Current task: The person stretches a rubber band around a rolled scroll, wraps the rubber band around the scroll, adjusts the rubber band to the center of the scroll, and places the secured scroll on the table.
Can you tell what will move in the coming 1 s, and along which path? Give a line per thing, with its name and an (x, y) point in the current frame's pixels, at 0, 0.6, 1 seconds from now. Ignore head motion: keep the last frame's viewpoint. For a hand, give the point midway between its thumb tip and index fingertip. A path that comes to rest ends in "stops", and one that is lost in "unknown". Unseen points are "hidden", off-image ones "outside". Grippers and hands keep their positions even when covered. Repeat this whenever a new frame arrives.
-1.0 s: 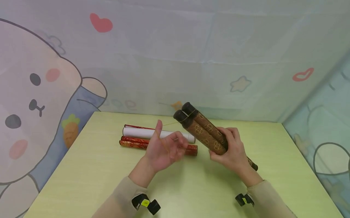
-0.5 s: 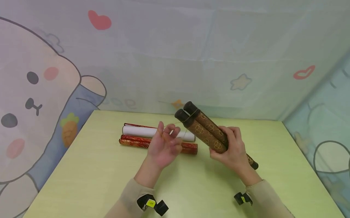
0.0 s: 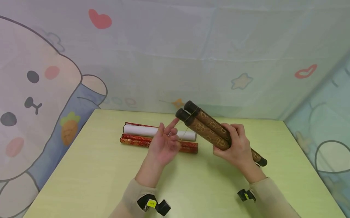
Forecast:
brown patterned rolled scroll: (220, 137) (227, 138) (232, 140)
right hand: (216, 133) (221, 134) (222, 137)

